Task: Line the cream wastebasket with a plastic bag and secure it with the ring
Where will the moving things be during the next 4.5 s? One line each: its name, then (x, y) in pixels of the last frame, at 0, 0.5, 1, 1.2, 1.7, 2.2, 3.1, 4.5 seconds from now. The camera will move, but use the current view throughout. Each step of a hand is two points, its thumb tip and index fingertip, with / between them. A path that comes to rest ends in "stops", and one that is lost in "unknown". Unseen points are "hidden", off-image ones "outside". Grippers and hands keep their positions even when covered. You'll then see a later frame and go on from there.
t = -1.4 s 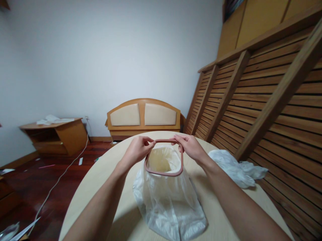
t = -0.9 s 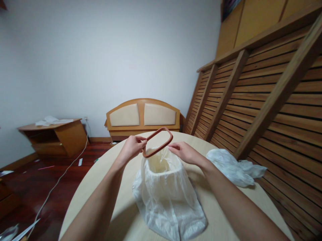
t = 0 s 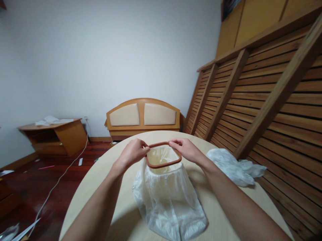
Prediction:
right hand: (169, 142)/(166, 146) (169, 145)/(167, 145) (169, 147)/(167, 146) (170, 147)/(167, 146) (166, 147)/(164, 143) (162, 171)/(159, 146) (164, 177)/(157, 147) (167, 179)/(159, 141)

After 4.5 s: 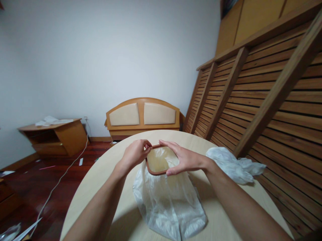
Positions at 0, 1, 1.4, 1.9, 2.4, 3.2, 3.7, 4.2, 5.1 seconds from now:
brown plastic ring: (164, 159) (163, 160) (163, 160) (163, 159) (161, 142) (170, 167) (161, 149) (163, 151) (164, 157)
left hand: (150, 149)/(152, 148) (148, 149)/(152, 149) (149, 149)/(152, 150) (151, 147)/(152, 148) (146, 136)/(146, 136) (163, 146)/(162, 148) (148, 139)/(149, 137) (153, 142)/(150, 141) (148, 148)/(149, 151)
right hand: (166, 178)/(159, 141) (165, 179)/(161, 143) (168, 182)/(159, 147) (166, 177)/(157, 146) (168, 141)/(168, 127) (169, 143)/(164, 143) (173, 138)/(170, 136) (170, 140)/(169, 144) (168, 145)/(165, 148)

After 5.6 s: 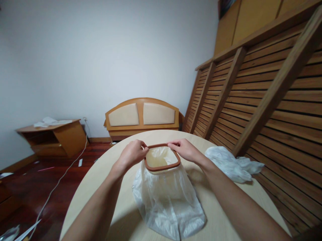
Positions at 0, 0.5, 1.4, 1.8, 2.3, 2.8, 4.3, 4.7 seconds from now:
left hand: (146, 149)/(148, 151) (146, 149)/(147, 152) (147, 149)/(146, 151) (159, 163)/(157, 143) (161, 174)/(161, 144) (161, 176)/(162, 145) (161, 178)/(161, 146) (161, 179)/(159, 146)
right hand: (167, 145)/(164, 149) (167, 145)/(164, 149) (162, 151)/(161, 141) (166, 177)/(158, 144) (167, 177)/(160, 142) (167, 177)/(160, 143) stops

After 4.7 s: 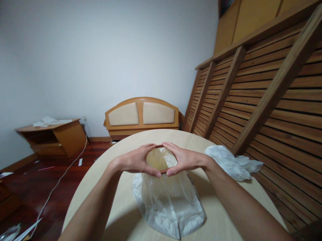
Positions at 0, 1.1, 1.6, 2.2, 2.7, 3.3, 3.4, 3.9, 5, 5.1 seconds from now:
brown plastic ring: (162, 159) (162, 159) (163, 159) (164, 157) (165, 145) (166, 143) (166, 142) (170, 138) stops
cream wastebasket: (163, 179) (163, 179) (163, 179) (164, 176) (165, 162) (166, 160) (167, 159) (170, 153) stops
white plastic liner bag: (167, 196) (167, 196) (167, 196) (168, 194) (170, 174) (171, 170) (171, 169) (174, 162) (171, 158) (171, 158)
left hand: (160, 177)/(158, 145) (161, 178)/(158, 145) (161, 177)/(159, 143) (162, 173)/(160, 141) (167, 152)/(162, 139) (165, 148)/(155, 135) (164, 148)/(154, 136) (163, 159)/(157, 149) (173, 173)/(175, 162) (172, 173)/(176, 164)
right hand: (167, 178)/(161, 143) (165, 179)/(161, 143) (167, 178)/(160, 143) (167, 176)/(159, 144) (168, 156)/(165, 155) (168, 151)/(163, 151) (168, 150)/(163, 150) (172, 145)/(168, 142) (173, 171)/(174, 160) (173, 174)/(173, 162)

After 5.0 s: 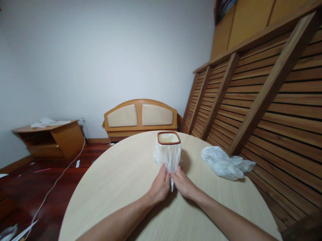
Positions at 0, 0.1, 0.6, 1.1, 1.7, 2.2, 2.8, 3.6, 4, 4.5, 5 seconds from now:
brown plastic ring: (169, 138) (169, 138) (169, 138) (169, 138) (169, 138) (169, 138) (169, 138) (168, 136) (169, 135) (176, 132) (190, 128)
cream wastebasket: (169, 153) (169, 153) (169, 153) (169, 153) (169, 153) (169, 153) (169, 153) (167, 148) (167, 147) (175, 143) (188, 138)
white plastic liner bag: (169, 158) (169, 158) (168, 159) (169, 157) (168, 155) (168, 154) (168, 152) (165, 151) (164, 149) (172, 146) (185, 141)
left hand: (170, 172)/(173, 162) (170, 173)/(174, 163) (165, 170)/(162, 160) (168, 168)/(156, 152) (170, 171)/(167, 167) (167, 171)/(171, 172) (166, 174)/(173, 167) (169, 178)/(171, 167) (169, 177)/(174, 169) (166, 176)/(171, 169) (165, 170)/(168, 166)
right hand: (171, 171)/(171, 160) (170, 173)/(171, 162) (173, 177)/(174, 160) (175, 177)/(174, 169) (175, 171)/(174, 169) (173, 175)/(169, 173) (171, 176)/(168, 166) (172, 151)/(169, 140) (161, 148)/(166, 139) (172, 141)/(176, 135) (185, 136)/(191, 130)

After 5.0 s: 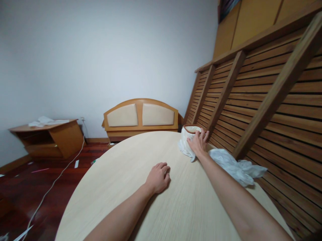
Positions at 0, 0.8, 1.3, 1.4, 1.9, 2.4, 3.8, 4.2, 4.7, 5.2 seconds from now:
brown plastic ring: (194, 130) (200, 128) (201, 128) (201, 128) (201, 128) (201, 128) (169, 154) (180, 163) (181, 163) (190, 159)
cream wastebasket: (192, 141) (199, 139) (200, 139) (200, 139) (200, 139) (200, 139) (163, 157) (168, 162) (168, 162) (163, 157)
white plastic liner bag: (189, 143) (197, 140) (199, 141) (199, 141) (199, 141) (199, 141) (159, 159) (165, 161) (166, 161) (164, 159)
left hand: (168, 175)/(171, 170) (168, 175)/(171, 169) (170, 181)/(171, 169) (170, 181)/(171, 169) (170, 180)/(171, 170) (170, 180)/(171, 170) (166, 170)/(152, 149) (169, 174)/(163, 154) (171, 174)/(163, 154) (162, 167)/(149, 148)
right hand: (189, 138)/(195, 132) (188, 147)/(192, 136) (175, 181)/(173, 167) (175, 181)/(173, 167) (175, 181)/(173, 168) (188, 146)/(186, 140) (171, 175)/(172, 171) (174, 177)/(182, 149) (175, 175)/(184, 148) (184, 163)/(189, 148)

